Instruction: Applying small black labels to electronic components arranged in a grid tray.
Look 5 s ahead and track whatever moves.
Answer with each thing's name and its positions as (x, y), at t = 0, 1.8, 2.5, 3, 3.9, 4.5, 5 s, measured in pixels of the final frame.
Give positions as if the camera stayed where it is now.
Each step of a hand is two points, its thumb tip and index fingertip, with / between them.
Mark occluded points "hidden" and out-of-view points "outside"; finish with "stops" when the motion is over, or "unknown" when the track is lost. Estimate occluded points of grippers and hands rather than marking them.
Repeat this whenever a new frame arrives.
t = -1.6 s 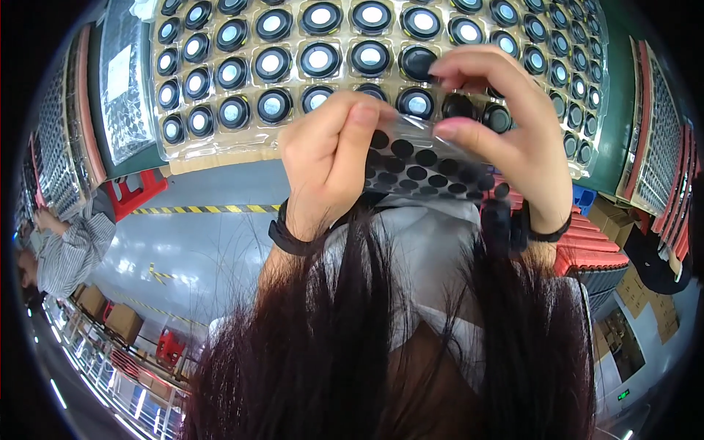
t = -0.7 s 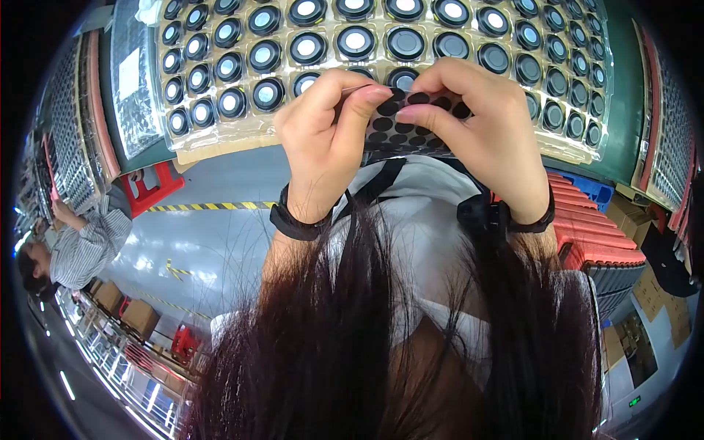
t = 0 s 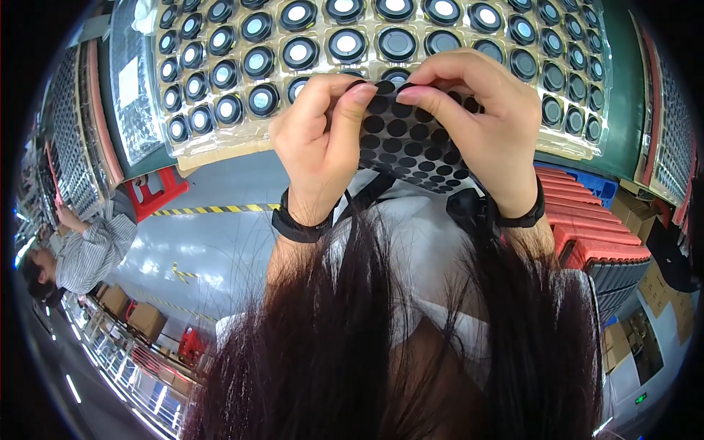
clear sheet of black round labels: (409, 137) (370, 168) (362, 164) (330, 168) (341, 173) (326, 160) (315, 157)
black round label: (405, 89) (392, 90) stops
black round label: hidden (393, 139) (389, 127) (374, 127) (350, 94) stops
black round label: hidden hidden hidden hidden hidden (347, 123) (331, 123)
black round label: hidden (342, 135) (337, 129) (299, 131) (310, 138) (293, 128) (277, 128)
black round label: hidden (320, 134) (316, 130) (277, 133) (290, 137) (270, 132) (255, 132)
left hand: (364, 88)/(358, 89) (327, 133)/(320, 131) (321, 130)/(316, 131) (282, 134)/(285, 132) (294, 137)/(290, 137) (275, 131)/(275, 131) (258, 127)/(261, 131)
right hand: (412, 93)/(419, 78) (396, 102)/(393, 77) (379, 134)/(380, 118) (354, 132)/(355, 120) (331, 99)/(340, 92) (355, 133)/(354, 110) (348, 117)/(344, 110)

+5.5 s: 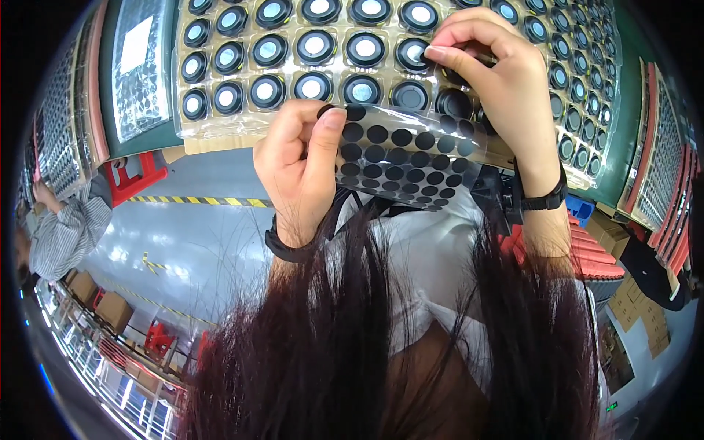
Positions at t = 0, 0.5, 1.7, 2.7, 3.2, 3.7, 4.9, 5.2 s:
clear sheet of black round labels: (403, 154) (401, 152) (380, 146) (344, 149) (345, 148) (345, 146) (339, 155) (338, 167)
black round label: (425, 53) (411, 51) stops
black round label: hidden hidden (430, 99) (352, 51) (346, 51) (345, 49) (351, 54) (351, 54)
black round label: (354, 112) (355, 112) (331, 109) (293, 118) (292, 117) (291, 116) (287, 120) (282, 127)
black round label: (327, 111) (327, 110) (302, 112) (266, 120) (266, 119) (265, 117) (260, 123) (256, 129)
left hand: (333, 108)/(330, 115) (335, 107)/(330, 113) (309, 107)/(311, 113) (271, 116)/(271, 127) unknown
right hand: (432, 55)/(445, 51) (423, 51)/(434, 46) (438, 107)/(442, 86) (356, 51)/(367, 43) (350, 50)/(363, 42) (345, 38)/(355, 31) (412, 111)/(420, 101) (420, 129)/(429, 119)

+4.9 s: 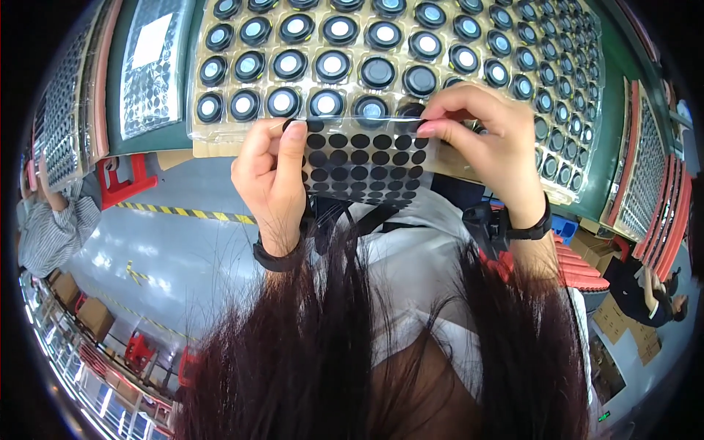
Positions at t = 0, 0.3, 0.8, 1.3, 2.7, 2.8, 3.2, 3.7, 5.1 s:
clear sheet of black round labels: (361, 161) (361, 170) (347, 182) (348, 182) (332, 178) (330, 179) (333, 179) (332, 179) (367, 201)
black round label: (421, 128) (423, 134) (374, 112) (371, 114) (365, 113) stops
black round label: (315, 125) (310, 130) (303, 148) (304, 146) (329, 102) (323, 104) (320, 106) (320, 108) hidden
black round label: (289, 124) (285, 130) (280, 146) (282, 145) (264, 145) (264, 146) (269, 144) (268, 142) (313, 145)
left hand: (295, 122)/(294, 129) (290, 127)/(292, 134) (286, 145)/(286, 148) (288, 144)/(287, 150) (257, 140)/(275, 144) (254, 142)/(272, 147) (261, 140)/(280, 148) (259, 138)/(278, 146) (297, 130)/(326, 141)
right hand: (426, 127)/(434, 119) (434, 142)/(442, 134) (384, 112)/(392, 105) (379, 116)/(387, 109) (336, 100)/(347, 93) (330, 100)/(341, 92) (325, 104)/(338, 97) (320, 102)/(323, 88) (329, 137)/(328, 131)

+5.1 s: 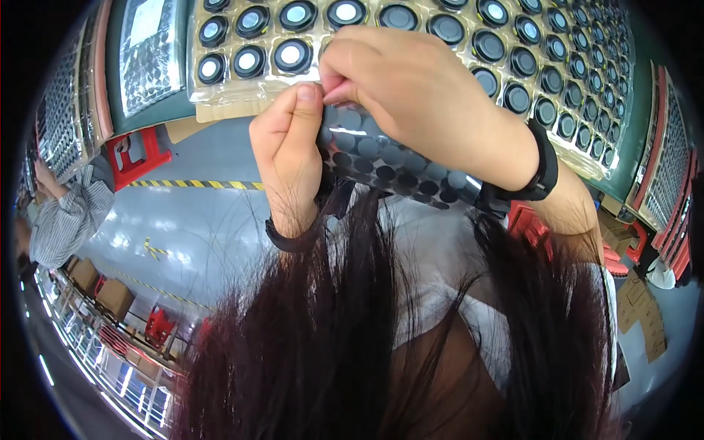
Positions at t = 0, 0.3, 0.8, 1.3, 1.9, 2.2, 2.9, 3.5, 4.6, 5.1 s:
clear sheet of black round labels: (391, 159) (379, 146) (372, 149) (371, 147) (374, 154) (341, 132) (369, 128) (354, 134) (279, 143) (270, 143)
black round label: (324, 95) (352, 7) (326, 7) (328, 11) (333, 10) (333, 10) (333, 10) (333, 10) hidden hidden
black round label: hidden hidden hidden hidden hidden hidden (342, 76) (308, 79) (169, 57) (182, 59)
left hand: (306, 79)/(340, 93) (281, 81)/(317, 102) (282, 83)/(317, 109) (284, 80)/(318, 106) (277, 84)/(314, 106) (259, 77)/(294, 84) (304, 81)/(301, 84) (283, 80)/(284, 88) (214, 116)/(217, 127) (218, 115)/(219, 127)
right hand: (344, 86)/(342, 79) (367, 18)/outside (335, 3)/outside (338, 4)/outside outside (366, 97)/(352, 59) (370, 92)/(367, 63) (326, 79)/(324, 57) (164, 49)/(170, 39) (173, 53)/(182, 43)

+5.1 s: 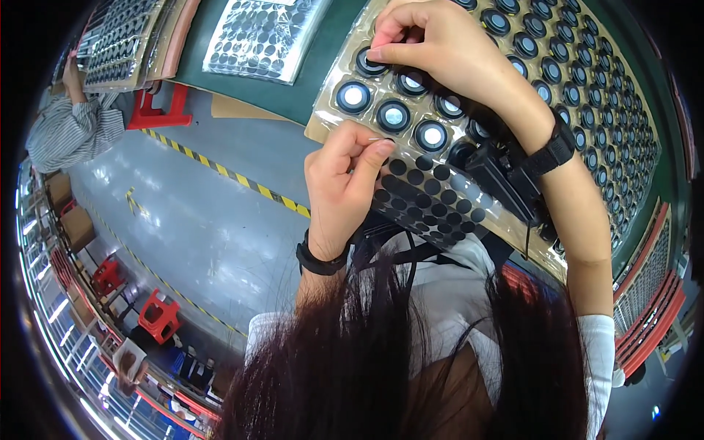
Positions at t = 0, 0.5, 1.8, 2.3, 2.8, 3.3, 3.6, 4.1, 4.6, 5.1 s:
black round label: hidden hidden (420, 138) (417, 152) (415, 79) (413, 79) (417, 78) (424, 80) stops
left hand: (385, 141)/(377, 150) (386, 139)/(379, 148) (385, 127)/(379, 143) (379, 131)/(373, 146) (376, 133)/(369, 145) (378, 130)/(371, 142) stops
right hand: (378, 50)/(388, 47) (377, 50)/(389, 45) (437, 144)/(441, 133) (436, 146)/(440, 135) (426, 82)/(437, 80) (426, 85)/(436, 78) (430, 65)/(440, 54) (439, 156)/(448, 133) (446, 154)/(452, 143) (451, 152)/(459, 144)

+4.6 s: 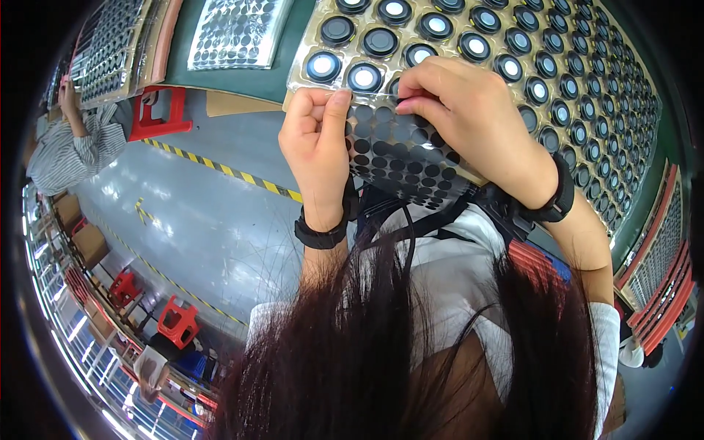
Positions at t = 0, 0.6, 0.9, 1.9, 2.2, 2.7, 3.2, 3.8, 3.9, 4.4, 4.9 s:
clear sheet of black round labels: (401, 152) (399, 155) (404, 154) (406, 151) (407, 151) (406, 151) (406, 150) (406, 148) (407, 147) (411, 152) (443, 194)
black round label: (401, 102) (401, 101) (407, 101) (420, 58) (420, 57) (420, 57) (422, 55) (421, 55) (422, 55) (426, 51) (431, 63)
right hand: (410, 104)/(412, 90) (414, 101)/(419, 90) (418, 102)/(420, 89) (429, 61)/(442, 56) (428, 59)/(440, 54) (428, 57)/(440, 53) (429, 58)/(441, 55) (430, 53)/(436, 38) (431, 44)/(432, 18) (431, 38)/outside (414, 138)/(415, 114)

